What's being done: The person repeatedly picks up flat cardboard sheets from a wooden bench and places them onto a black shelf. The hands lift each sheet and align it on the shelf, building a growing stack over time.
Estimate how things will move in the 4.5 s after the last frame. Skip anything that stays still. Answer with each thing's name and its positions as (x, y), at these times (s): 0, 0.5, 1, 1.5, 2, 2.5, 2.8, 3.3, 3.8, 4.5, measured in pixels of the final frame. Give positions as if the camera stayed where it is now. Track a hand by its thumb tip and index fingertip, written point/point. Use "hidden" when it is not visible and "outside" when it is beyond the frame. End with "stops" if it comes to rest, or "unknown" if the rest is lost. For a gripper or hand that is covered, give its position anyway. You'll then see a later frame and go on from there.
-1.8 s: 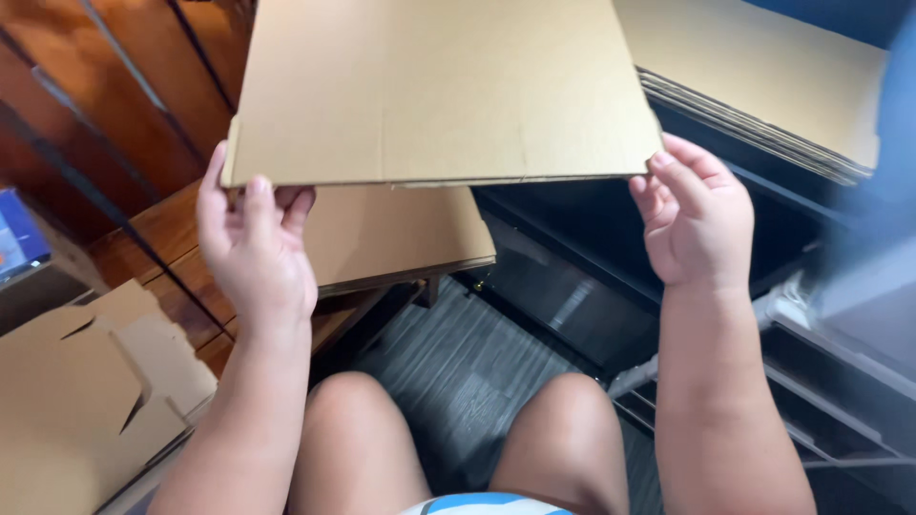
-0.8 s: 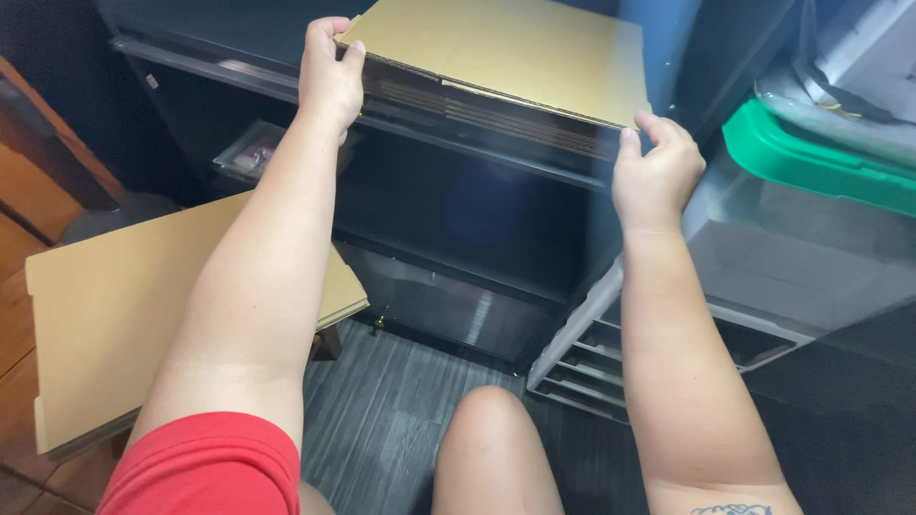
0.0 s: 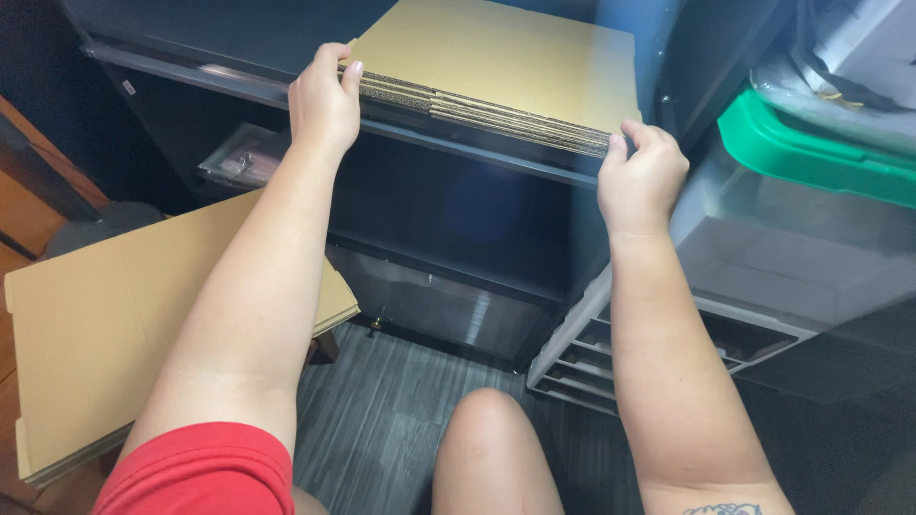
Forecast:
flat brown cardboard sheet: (501, 60) (498, 64) (498, 65) (497, 64) (410, 82) stops
flat brown cardboard sheet: (143, 329) (143, 329) (143, 329) (143, 329) (143, 329) (138, 329) (140, 326) (127, 335) (150, 372) (142, 372)
left hand: (354, 63)/(347, 52) (346, 72)/(343, 56) (341, 79)/(343, 61) (358, 96)/(337, 54) (172, 307)/(128, 292) (95, 456)/(0, 468) (88, 455)/(7, 466) (79, 462)/outside outside outside
right hand: (617, 138)/(623, 125) (617, 141)/(620, 125) (617, 145)/(620, 128) (609, 155)/(622, 125) (429, 229)/(428, 212) (351, 316)/(354, 298) (354, 315)/(355, 296) (349, 316)/(354, 303) (369, 321)/(382, 309) (371, 325)/(373, 302)

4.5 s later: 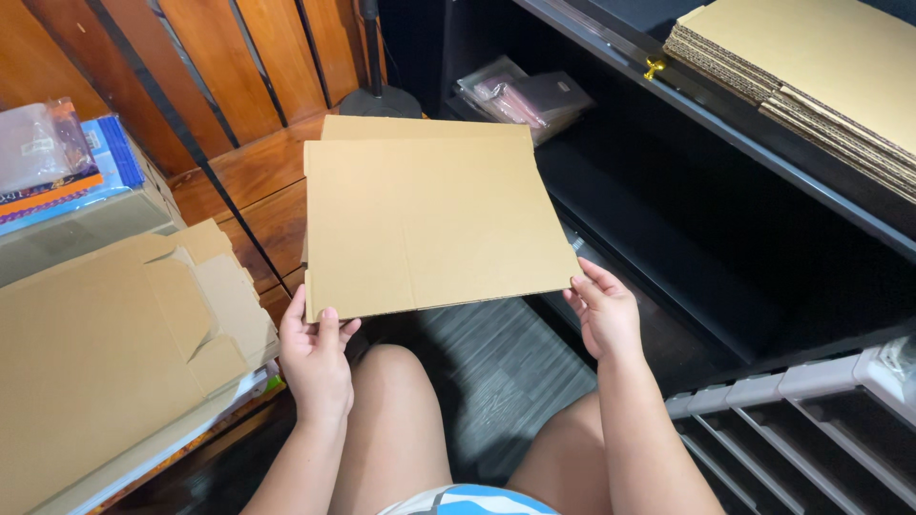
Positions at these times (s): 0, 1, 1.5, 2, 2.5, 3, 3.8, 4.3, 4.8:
flat brown cardboard sheet: (434, 222) (674, 20) (915, 22) outside outside outside outside outside (792, 58)
left hand: (328, 312)/(301, 288) (441, 57)/(412, 27) outside (730, 2)/outside (714, 24)/outside (697, 38)/(705, 16) (697, 44)/(707, 20) (675, 67)/(706, 20) (489, 176)/(484, 156)
right hand: (572, 278)/(580, 260) (911, 121)/(913, 100) outside outside outside outside outside outside (725, 207)/(737, 189)

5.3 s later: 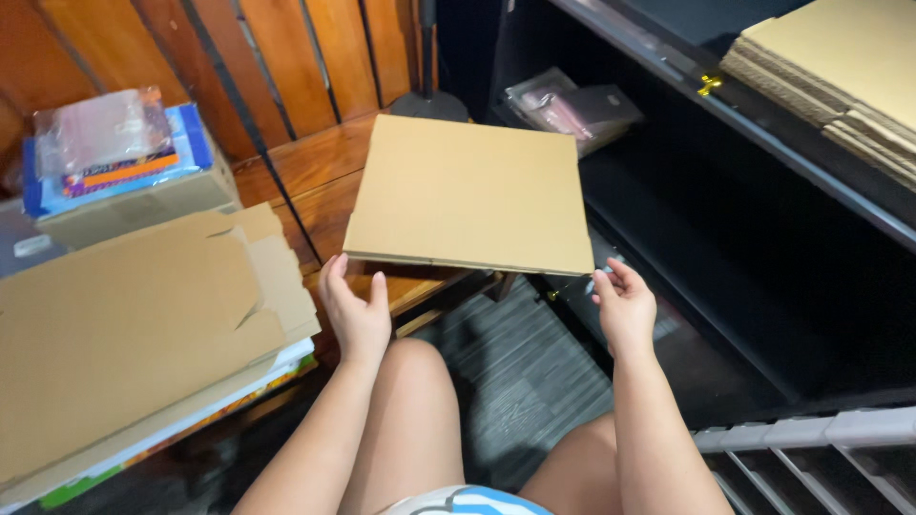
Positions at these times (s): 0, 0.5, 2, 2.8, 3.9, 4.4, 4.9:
flat brown cardboard sheet: (472, 193) (464, 188) (466, 209) (608, 62) outside outside outside
left hand: (379, 276)/(345, 257) (366, 257)/(339, 240) (350, 271)/(333, 253) (379, 79)/(359, 47) (810, 29)/outside (802, 49)/(784, 18) (788, 51)/(778, 18)
right hand: (596, 274)/(608, 261) (587, 271)/(595, 260) (597, 286)/(607, 272) (882, 165)/(894, 144) outside outside outside

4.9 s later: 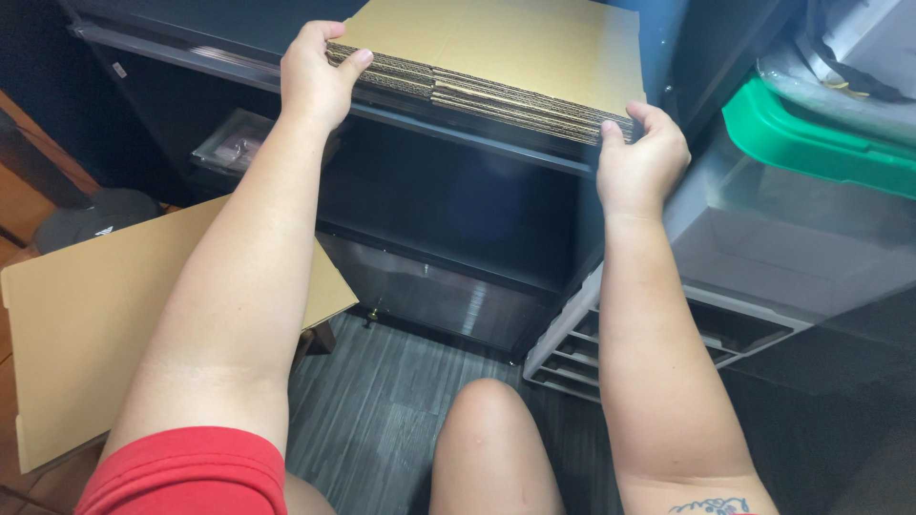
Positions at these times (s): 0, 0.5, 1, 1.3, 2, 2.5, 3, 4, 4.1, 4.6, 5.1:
flat brown cardboard sheet: (494, 46) (496, 45) (497, 45) (496, 45) (372, 63) stops
flat brown cardboard sheet: (136, 318) (136, 318) (136, 318) (136, 318) (136, 318) (139, 316) (139, 314) (166, 325) (168, 324) (136, 325) (25, 198)
left hand: (364, 54)/(341, 28) (362, 62)/(343, 29) (362, 72)/(338, 28) (338, 62)/(328, 34) (37, 419)/(35, 411) (71, 451)/(9, 459) (47, 455)/(9, 454) (69, 476)/(44, 477) (70, 474)/(40, 472) outside outside
right hand: (611, 122)/(629, 105) (606, 137)/(630, 107) (606, 143)/(632, 106) (612, 136)/(634, 105) (363, 263)/(365, 242) (349, 296)/(355, 280) (343, 302)/(349, 287) (362, 302)/(372, 286) (363, 301)/(372, 284) (360, 288)/(366, 270) (427, 151)/(429, 127)

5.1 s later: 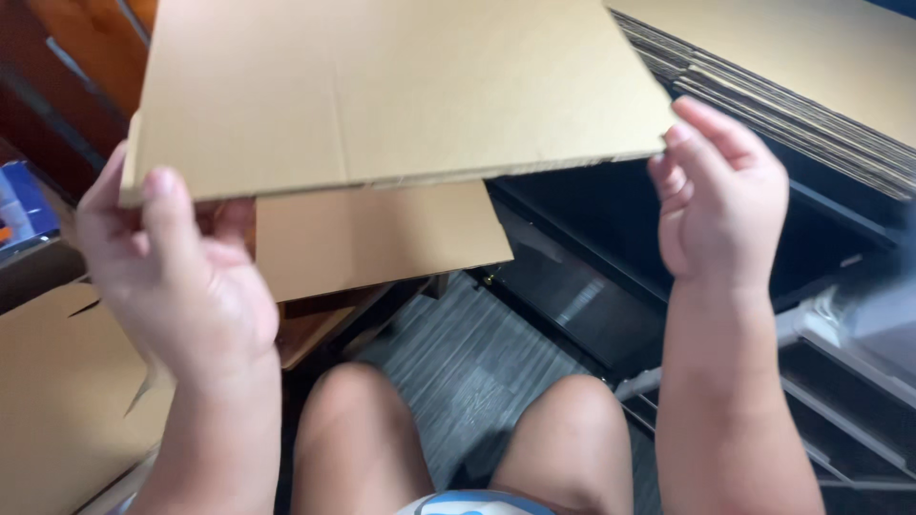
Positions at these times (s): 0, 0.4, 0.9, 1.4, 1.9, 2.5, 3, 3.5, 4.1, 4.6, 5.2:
flat brown cardboard sheet: (394, 79) outside (772, 11) (799, 19) (798, 22) (770, 31) stops
left hand: (155, 178)/(132, 157) outside outside outside outside (544, 103)/(532, 86) (371, 242)/(363, 233) (313, 297)/(265, 276) (281, 305)/(248, 304) (272, 303)/(253, 299) (267, 311)/(247, 298)
right hand: (674, 127)/(680, 105) (892, 72)/(892, 59) outside outside (910, 144)/outside (786, 178)/(871, 135) (632, 234)/(638, 226) (509, 287)/(519, 271) (502, 254)/(510, 244) stops

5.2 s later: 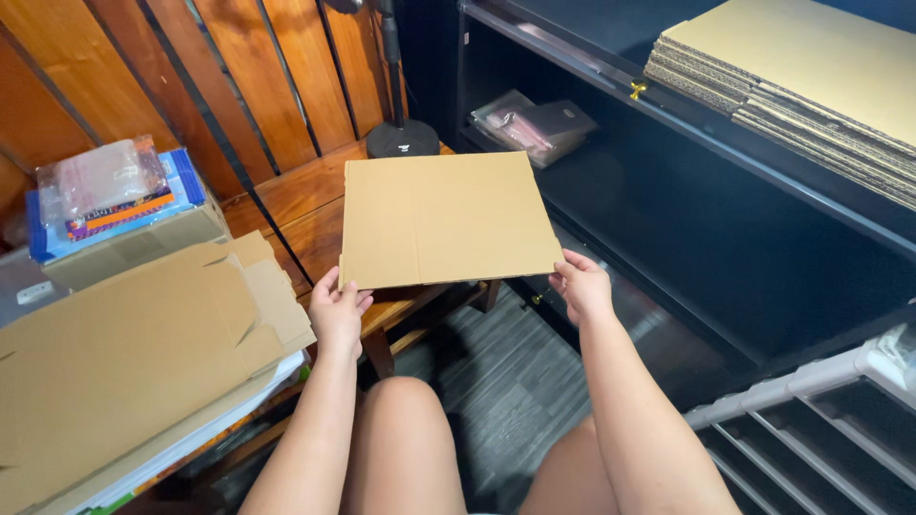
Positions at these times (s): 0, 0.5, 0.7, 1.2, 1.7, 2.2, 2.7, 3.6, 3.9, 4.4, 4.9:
flat brown cardboard sheet: (447, 217) (448, 212) (446, 202) (448, 130) (598, 34) (820, 35) (894, 52) (882, 58) (885, 54) (868, 56) (865, 65)
left hand: (351, 282)/(335, 271) (349, 276)/(334, 262) (337, 268)/(322, 251) (289, 210)/(273, 190) (385, 84)/(366, 70) outside (691, 23)/(692, 4) (684, 51)/(681, 28) (692, 56)/(683, 30) (683, 69)/(677, 26) (518, 178)/(508, 163)
right hand: (556, 261)/(562, 250) (569, 260)/(574, 246) (577, 250)/(582, 234) (618, 195)/(624, 175) (808, 126)/(820, 106) outside outside outside outside outside (820, 188)/(840, 175)

